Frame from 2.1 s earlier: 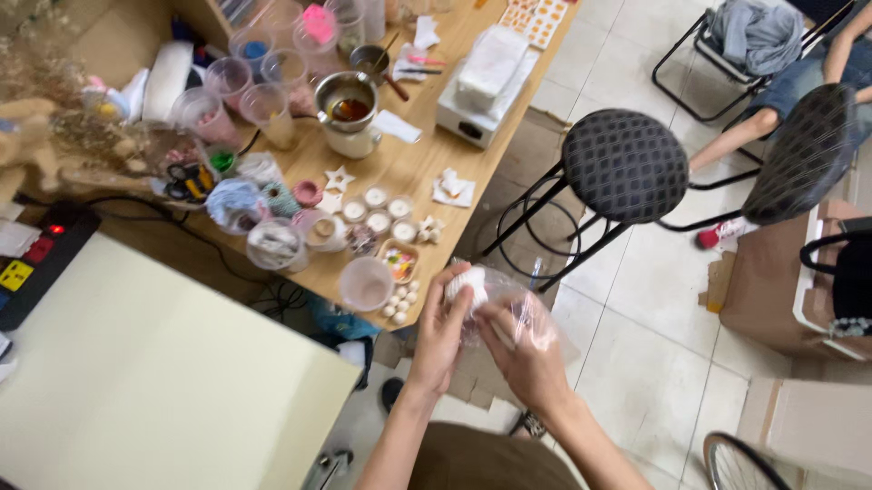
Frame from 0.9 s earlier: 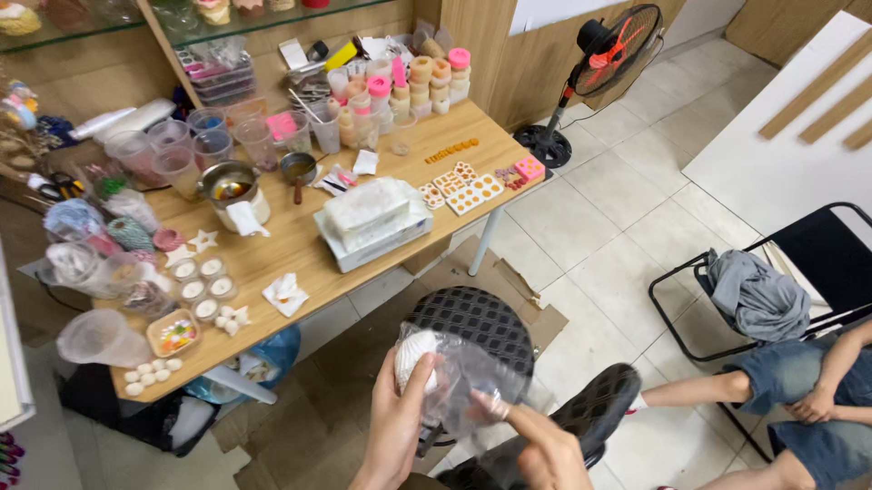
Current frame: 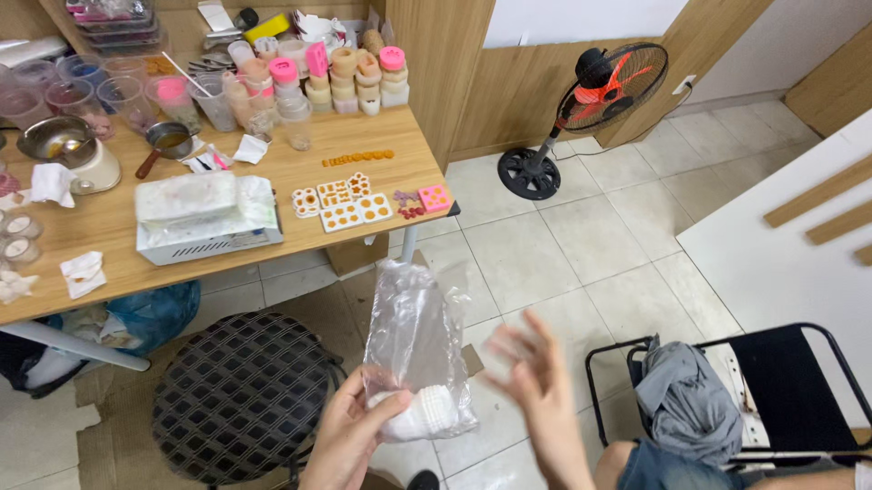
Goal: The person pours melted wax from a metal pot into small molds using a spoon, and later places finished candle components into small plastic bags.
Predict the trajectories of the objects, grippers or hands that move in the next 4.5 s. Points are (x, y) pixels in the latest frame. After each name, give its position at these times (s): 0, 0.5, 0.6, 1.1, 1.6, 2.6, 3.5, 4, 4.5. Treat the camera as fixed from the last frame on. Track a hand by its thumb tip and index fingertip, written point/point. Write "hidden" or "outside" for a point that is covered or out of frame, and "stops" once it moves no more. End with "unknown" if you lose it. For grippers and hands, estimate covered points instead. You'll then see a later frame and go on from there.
clear plastic bag with white candle: (420, 389) (556, 260) (567, 227) (514, 144) (492, 64) (475, 47) (451, 62) (455, 83) (450, 97)
left hand: (403, 399)/(399, 381) (536, 248)/(532, 245) (544, 216)/(545, 216) (479, 132)/(480, 137) (457, 57)/(453, 64) (471, 50)/(463, 61) (443, 73)/(436, 80) (450, 87)/(441, 82) (434, 101)/(423, 106)
right hand: (502, 373)/(512, 326) (578, 251)/(576, 237) (592, 218)/(591, 208) (544, 135)/(544, 131) (516, 42)/(515, 44) (493, 35)/(486, 29) (466, 54)/(466, 42) (470, 76)/(464, 76) (468, 89)/(463, 90)

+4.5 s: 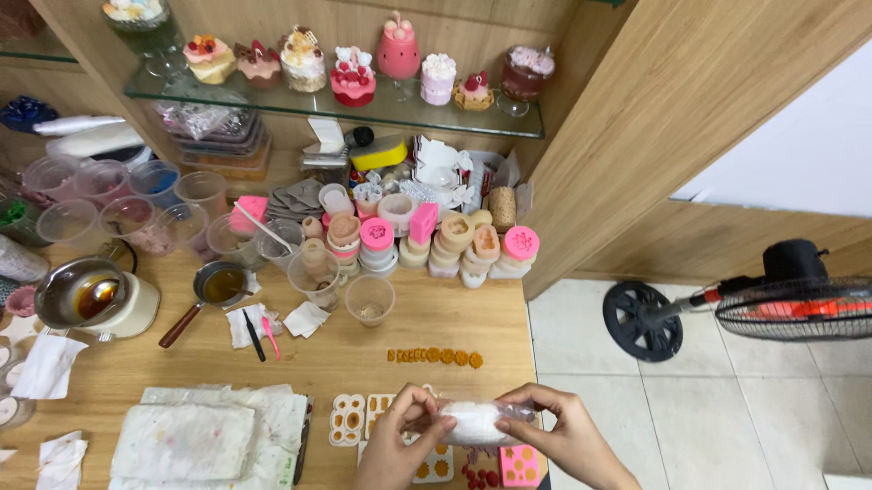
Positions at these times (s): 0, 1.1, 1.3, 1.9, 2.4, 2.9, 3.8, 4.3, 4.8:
clear plastic bag with white candle: (474, 422) (477, 411) (481, 413) (482, 420) (483, 421) (480, 415) (498, 354) (504, 134) hidden
left hand: (449, 419)/(432, 416) (448, 406)/(432, 404) (452, 407)/(436, 408) (452, 414)/(439, 412) (452, 411)/(437, 405) (449, 407)/(437, 396) (459, 360)/(457, 346) (497, 414)/(480, 402) unknown
right hand: (502, 427)/(498, 409) (505, 426)/(501, 396) (510, 430)/(504, 398) (515, 434)/(508, 403) (531, 432)/(522, 404) (529, 417)/(522, 404) (538, 334)/(526, 335) (506, 150)/(511, 139) (480, 95)/(486, 79)

